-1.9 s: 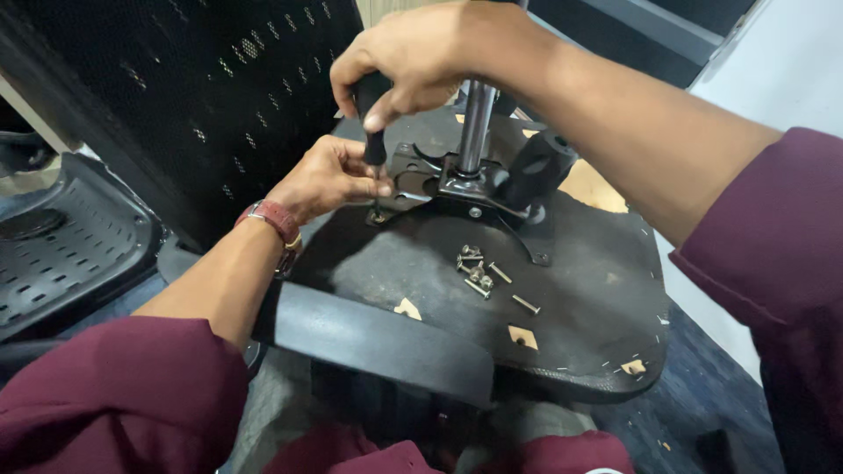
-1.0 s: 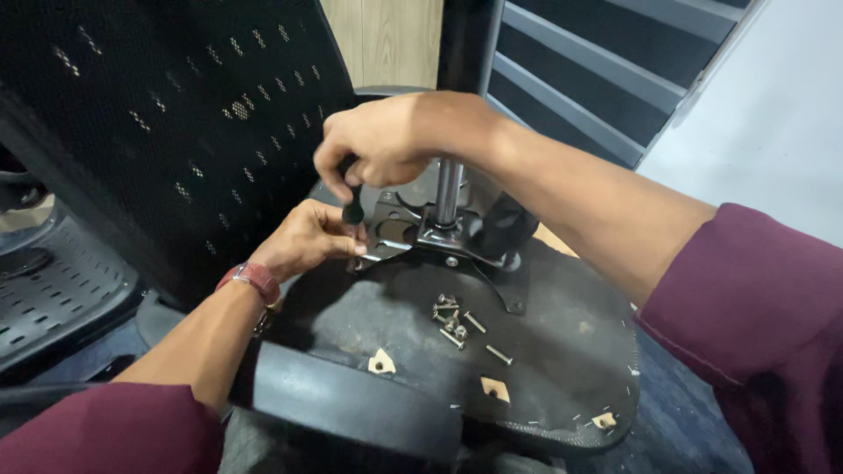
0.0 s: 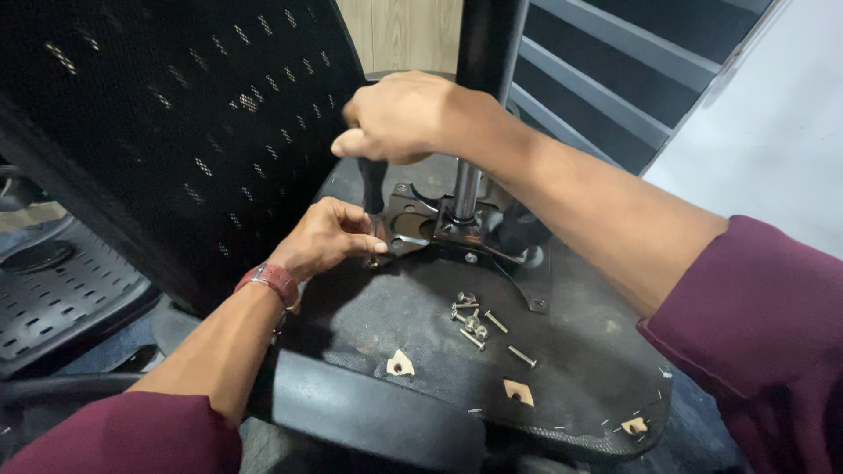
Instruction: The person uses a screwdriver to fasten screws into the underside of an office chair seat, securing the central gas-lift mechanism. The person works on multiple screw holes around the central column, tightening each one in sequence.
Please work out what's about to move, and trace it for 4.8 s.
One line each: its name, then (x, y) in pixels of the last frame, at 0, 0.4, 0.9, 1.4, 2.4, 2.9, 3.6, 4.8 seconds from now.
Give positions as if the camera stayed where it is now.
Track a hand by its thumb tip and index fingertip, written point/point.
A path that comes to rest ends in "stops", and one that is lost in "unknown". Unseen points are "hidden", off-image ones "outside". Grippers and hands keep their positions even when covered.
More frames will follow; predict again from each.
left hand: (383, 249)/(374, 248) (385, 251)/(379, 248) (384, 253)/(381, 251) (385, 260)/(377, 257) (383, 250)/(389, 240) (384, 252)/(387, 252) (384, 256)/(383, 250) (388, 266)/(380, 254)
right hand: (335, 152)/(380, 144) (340, 142)/(391, 148) (342, 144)/(378, 139) (352, 148)/(390, 131) (409, 172)/(383, 175) (361, 172)/(365, 153) (350, 186)/(349, 175) (355, 173)/(363, 142)

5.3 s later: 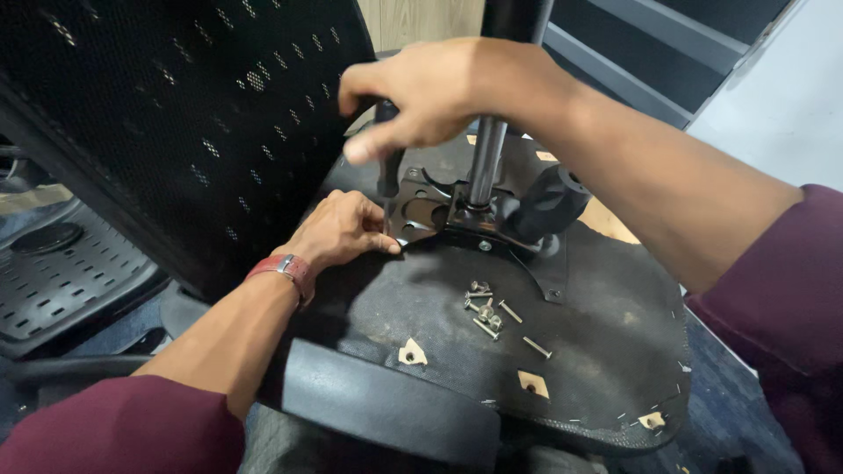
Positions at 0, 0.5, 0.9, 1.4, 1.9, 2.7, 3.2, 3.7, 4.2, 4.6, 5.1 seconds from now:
black-handled screwdriver: (389, 175) (387, 190) (393, 175) (398, 173) (372, 174) (387, 171) (385, 166) (393, 166) stops
left hand: (395, 252)/(382, 240) (396, 252)/(392, 239) (398, 251)/(397, 237) (399, 248)/(397, 237) (396, 248)/(399, 239) (398, 238)/(398, 234) (399, 223)/(404, 228) (401, 224)/(401, 232) (402, 234)/(399, 240) stops
right hand: (364, 149)/(373, 119) (379, 190)/(375, 163) (360, 153)/(402, 143) (362, 124)/(423, 130) (333, 128)/(381, 111) (350, 122)/(412, 115) (362, 130)/(369, 107) (366, 127)/(401, 120) (371, 141)/(383, 128) (365, 123)/(426, 129) (363, 127)/(415, 120)

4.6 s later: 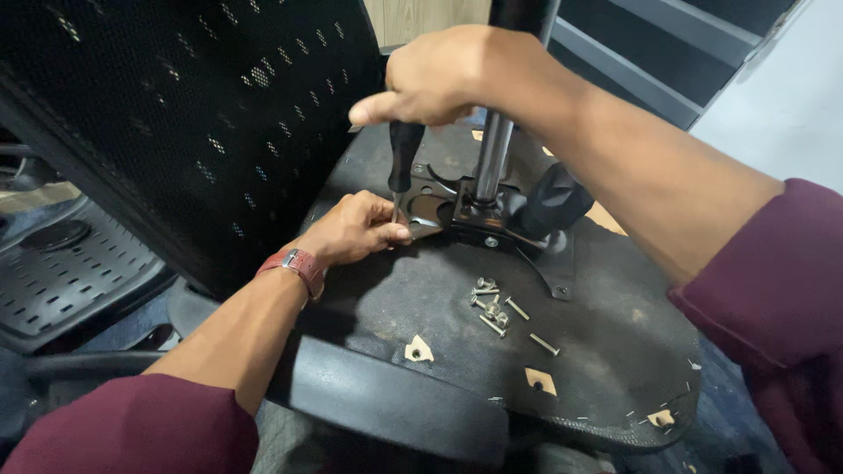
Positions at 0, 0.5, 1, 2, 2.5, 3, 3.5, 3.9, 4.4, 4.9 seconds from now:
black-handled screwdriver: (400, 167) (397, 165) (387, 161) (384, 159) (382, 157) (379, 155) (380, 154) (379, 159) (385, 161) (387, 161)
left hand: (407, 234)/(404, 237) (406, 235)/(403, 236) (405, 235)/(402, 233) (405, 233)/(403, 228) (405, 232)/(402, 229) (405, 231)/(400, 228) (405, 229)/(400, 226) (397, 216)/(405, 209) (395, 218)/(386, 226) (394, 214)/(395, 206)
right hand: (369, 118)/(430, 123) (366, 122)/(419, 114) (357, 107)/(403, 100) (345, 122)/(352, 78) (349, 125)/(364, 93) (353, 125)/(354, 90) (355, 131)/(355, 103) (362, 136)/(349, 125) (390, 134)/(376, 123) (356, 133)/(370, 104)

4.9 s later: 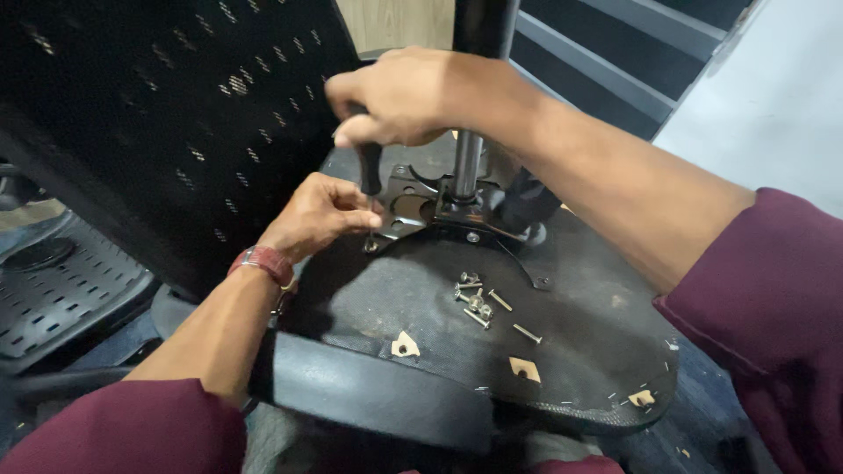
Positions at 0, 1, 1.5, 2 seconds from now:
left hand: (380, 222)/(381, 214) (381, 211)/(386, 188) (384, 217)/(387, 198) (389, 224)/(391, 208)
right hand: (336, 143)/(351, 115) (322, 121)/(366, 105) (341, 123)/(365, 111) (345, 117)/(368, 99)

